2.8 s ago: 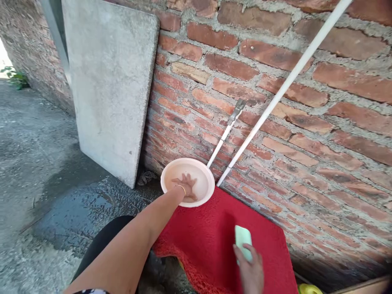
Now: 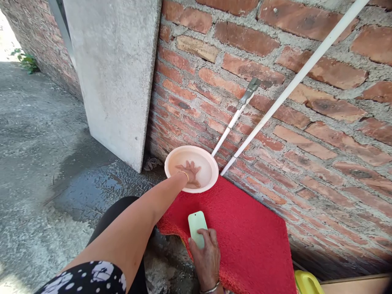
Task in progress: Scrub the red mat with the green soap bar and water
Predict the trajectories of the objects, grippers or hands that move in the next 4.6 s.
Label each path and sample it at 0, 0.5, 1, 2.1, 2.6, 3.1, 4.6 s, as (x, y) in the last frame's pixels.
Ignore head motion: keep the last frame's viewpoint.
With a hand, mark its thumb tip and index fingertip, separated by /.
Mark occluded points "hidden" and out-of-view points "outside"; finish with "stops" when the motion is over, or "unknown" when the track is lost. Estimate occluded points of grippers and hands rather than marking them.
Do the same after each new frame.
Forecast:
green soap bar: (198, 229) (220, 234) (241, 240) hidden (207, 206) (260, 235) (271, 241)

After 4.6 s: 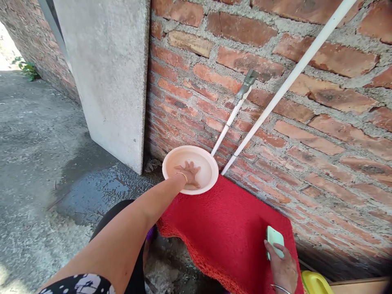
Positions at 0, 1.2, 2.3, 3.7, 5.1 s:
green soap bar: (276, 243) (278, 240) hidden (280, 230) (275, 215)

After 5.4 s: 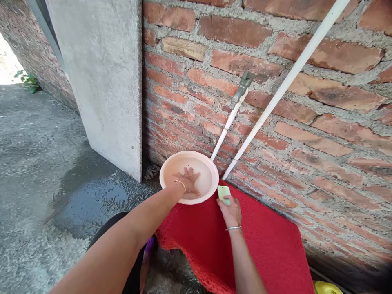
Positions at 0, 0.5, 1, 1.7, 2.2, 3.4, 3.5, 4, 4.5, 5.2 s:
green soap bar: (224, 195) (266, 221) (268, 228) (252, 218) (283, 250) (264, 261) (220, 240) (226, 249) (234, 264) (247, 286)
right hand: (219, 199)/(222, 199) (260, 221)/(264, 222) (261, 227)/(266, 229) (246, 220)/(250, 220) (274, 249)/(278, 253) (259, 264)/(263, 265) (214, 249)/(218, 246) (220, 258)/(224, 255) unknown

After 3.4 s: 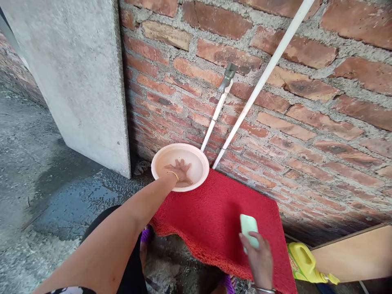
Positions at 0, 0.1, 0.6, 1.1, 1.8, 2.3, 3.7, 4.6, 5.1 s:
green soap bar: (249, 231) (212, 220) (218, 227) (225, 237) (236, 252) (259, 252) (296, 262) (277, 248) (210, 190)
right hand: (245, 234)/(248, 234) (207, 227)/(211, 225) (212, 234)/(216, 232) unknown

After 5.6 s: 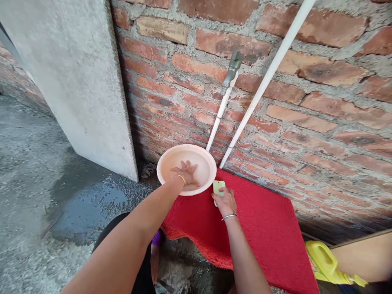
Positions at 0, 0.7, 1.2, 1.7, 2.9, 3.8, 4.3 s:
green soap bar: (219, 191) (295, 224) (218, 170) (276, 192) (294, 223) (254, 217) (303, 255)
right hand: (213, 194)/(218, 191) (285, 219)/(290, 222) (216, 177)/(218, 173) (273, 194)/(274, 194) (289, 223)/(291, 223) (251, 224)/(252, 220) (285, 249)/(287, 249)

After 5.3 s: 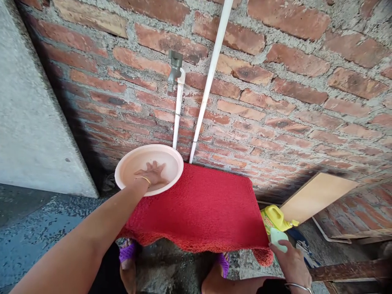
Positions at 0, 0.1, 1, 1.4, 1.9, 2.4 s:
green soap bar: (279, 241) (279, 241) (274, 247) (176, 211) (230, 211) (231, 211)

